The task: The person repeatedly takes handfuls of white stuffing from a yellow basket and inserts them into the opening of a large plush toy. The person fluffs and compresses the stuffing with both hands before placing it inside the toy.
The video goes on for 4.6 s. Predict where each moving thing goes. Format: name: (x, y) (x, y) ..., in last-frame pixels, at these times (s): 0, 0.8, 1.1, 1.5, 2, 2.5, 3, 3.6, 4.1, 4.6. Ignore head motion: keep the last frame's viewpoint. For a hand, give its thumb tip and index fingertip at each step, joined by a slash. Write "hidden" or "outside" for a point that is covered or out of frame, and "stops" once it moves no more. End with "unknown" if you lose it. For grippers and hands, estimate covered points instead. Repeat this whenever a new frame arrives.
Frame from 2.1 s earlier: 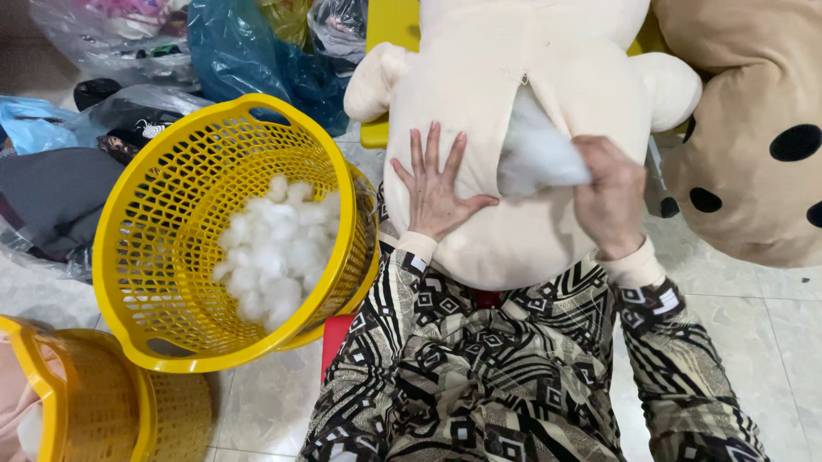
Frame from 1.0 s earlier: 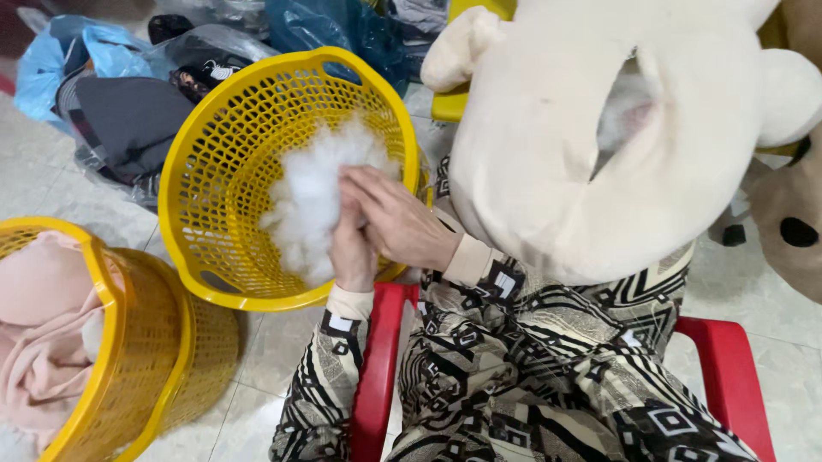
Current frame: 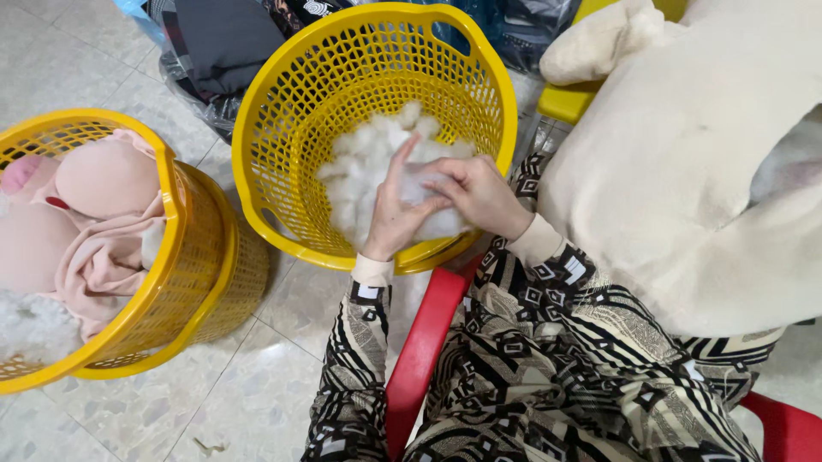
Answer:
clump of white stuffing: (421, 182) (365, 202) (397, 183) (414, 187) (450, 179) (443, 183) (413, 193) (375, 171) (420, 185) (477, 164)
left hand: (449, 207)/(420, 148) (336, 178)/(330, 171) (365, 176)/(391, 159) (350, 160)/(363, 150) (360, 138)/(319, 107) (446, 187)/(429, 155) (409, 184)/(406, 169) (374, 167)/(366, 158) (393, 168)/(402, 158) (314, 148)/(299, 118)
right hand: (433, 183)/(426, 173) (421, 186)/(432, 113) (396, 221)/(406, 145) (421, 199)/(419, 182) (434, 183)/(433, 179) (454, 169)/(442, 161) (492, 128)/(486, 135) (441, 170)/(447, 135) (413, 205)/(412, 182) (463, 176)/(465, 150)

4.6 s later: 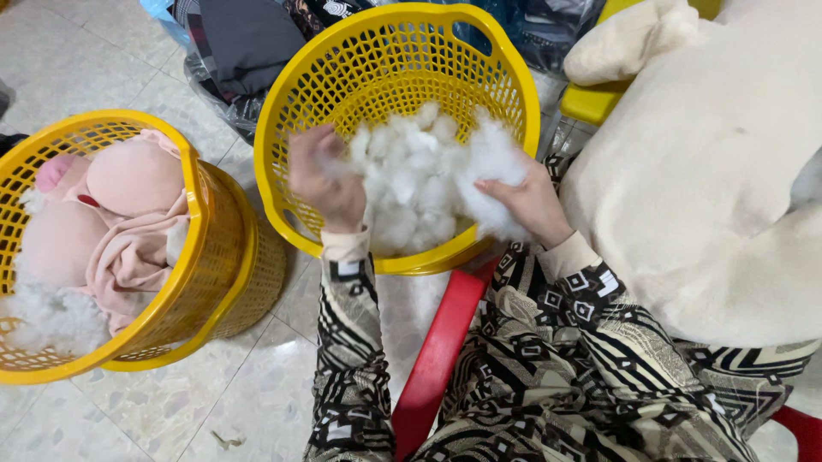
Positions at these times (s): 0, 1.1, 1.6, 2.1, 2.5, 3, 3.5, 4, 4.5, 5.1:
clump of white stuffing: (493, 173) (448, 222) (396, 207) (438, 198) (482, 176) (457, 187) (454, 188) (409, 200) (393, 194) (439, 203)
left hand: (332, 159)/(318, 131) (445, 218)/(444, 201) (397, 196)/(388, 180) (416, 192)/(423, 179) (276, 205)/(291, 193) (425, 200)/(433, 168) (463, 207)/(453, 177) (421, 207)/(412, 189) (392, 194)/(385, 178) (408, 191)/(412, 185)
right hand: (480, 185)/(482, 159) (563, 130)/(558, 147) (438, 214)/(445, 161) (430, 218)/(435, 194) (464, 195)/(465, 180) (459, 194)/(459, 176) (467, 195)/(470, 182) (560, 118)/(559, 120) (453, 193)/(466, 140) (440, 215)/(441, 212)

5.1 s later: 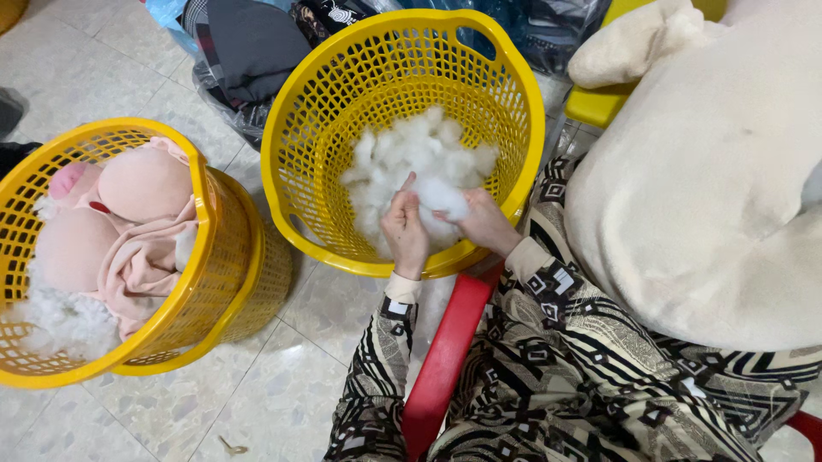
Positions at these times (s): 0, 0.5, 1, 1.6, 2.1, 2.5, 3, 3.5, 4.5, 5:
clump of white stuffing: (439, 203) (430, 198) (470, 176) (451, 178) (406, 177) (366, 171) (414, 171) (356, 188) (444, 197) (472, 179)
left hand: (409, 192)/(412, 186) (391, 180)/(398, 175) (269, 208)/(286, 192) (438, 193)/(433, 161) (412, 189)/(406, 182) (381, 186)/(356, 164) (417, 189)/(407, 168) (363, 188)/(353, 174) (410, 194)/(415, 190) (374, 186)/(341, 165)
right hand: (441, 215)/(441, 212) (430, 225)/(437, 163) (467, 190)/(465, 179) (461, 184)/(448, 185) (505, 164)/(500, 160) (501, 148)/(506, 96) (433, 201)/(438, 156) (530, 162)/(519, 144) (458, 199)/(452, 179) (484, 163)/(476, 156)

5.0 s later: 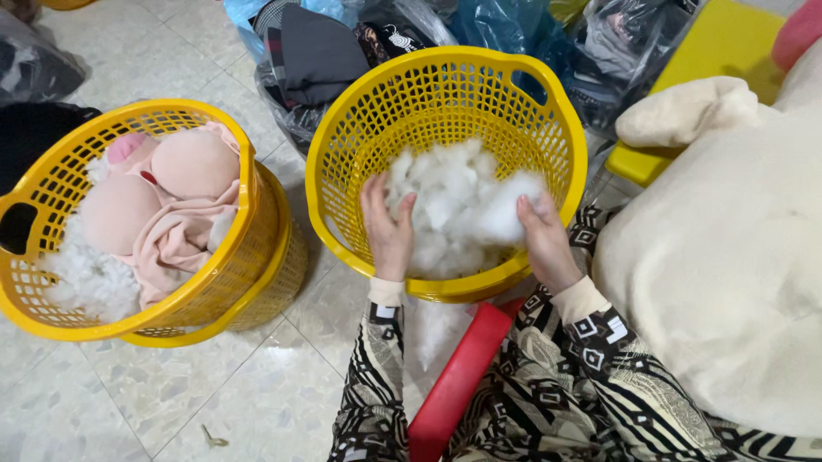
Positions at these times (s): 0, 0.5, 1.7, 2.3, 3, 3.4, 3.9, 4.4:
clump of white stuffing: (507, 209) (500, 217) (468, 227) hidden hidden hidden hidden hidden
large cream plush toy: (742, 263) (742, 263) (742, 263) (742, 263) (742, 263) (742, 263) (742, 263) (768, 215)
left hand: (415, 197)/(389, 171) (501, 228)/(497, 217) (447, 212)/(448, 205) (462, 197)/(443, 158) (752, 277)/(774, 232) (739, 225)/(762, 229) (717, 239)/(771, 178) (695, 282)/(748, 179)
right hand: (521, 196)/(515, 188) (508, 220)/(505, 201) (497, 231)/(499, 230) (580, 234)/(587, 209) outside outside (739, 220)/(796, 181) (773, 263)/(769, 245)

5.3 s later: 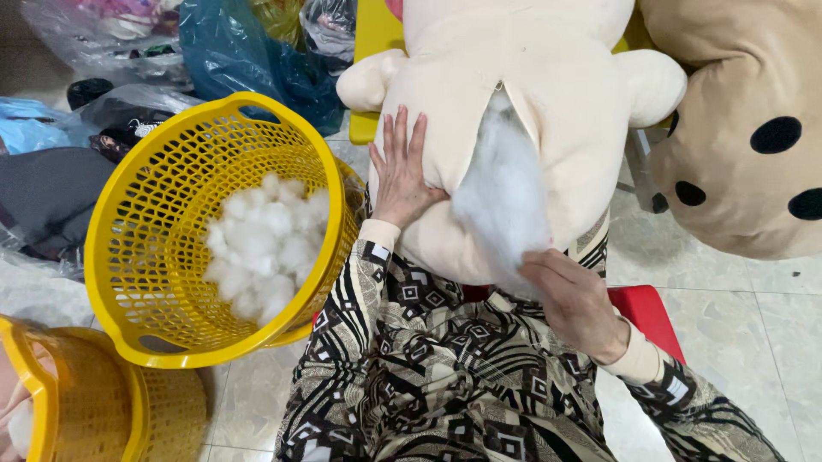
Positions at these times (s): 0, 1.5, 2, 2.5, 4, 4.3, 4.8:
clump of white stuffing: (503, 199) (412, 249) (153, 294) (189, 217) (206, 280) (213, 269) (269, 214)
large cream plush toy: (503, 122) (483, 132) (496, 127) (503, 124) stops
left hand: (451, 200)/(421, 115) (373, 268)/(383, 259) (157, 339)/(164, 313) (206, 264)/(168, 257) (216, 271)/(202, 274) (221, 262)/(211, 261) (236, 247)/(235, 233)
right hand: (540, 279)/(527, 267) (481, 157)/(463, 121) (489, 177)/(479, 139) (278, 238)/(271, 185) (291, 81)/(290, 72) (281, 179)/(251, 136) (273, 216)/(264, 206)

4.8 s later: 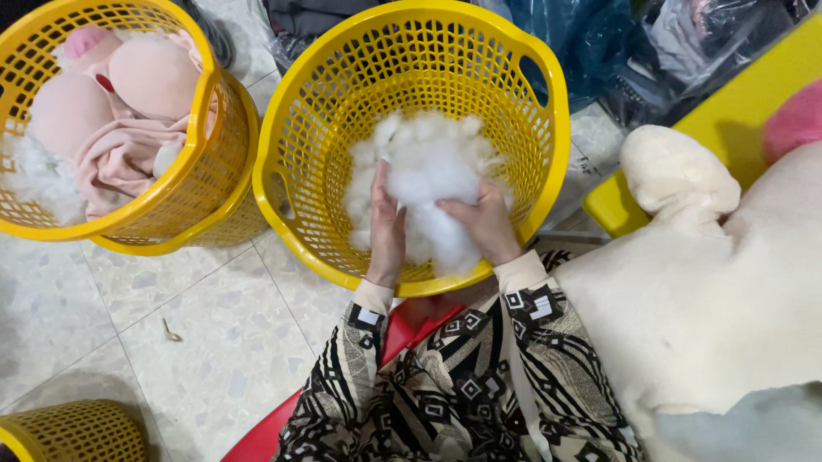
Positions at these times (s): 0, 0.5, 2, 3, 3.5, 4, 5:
clump of white stuffing: (437, 195) (472, 185) (384, 192) (425, 193) (435, 224) (490, 185) (431, 186)
left hand: (388, 204)/(395, 175) (315, 157)/(324, 153) (400, 191)/(390, 174) (414, 193)/(429, 190) (368, 180)/(395, 172) (380, 148)/(352, 119) (433, 185)/(428, 170)
right hand: (438, 204)/(439, 183) (470, 188)/(468, 170) (566, 165)/(567, 160) (428, 218)/(449, 146) (435, 214)/(434, 197) (480, 182)/(484, 160) (548, 156)/(548, 157)

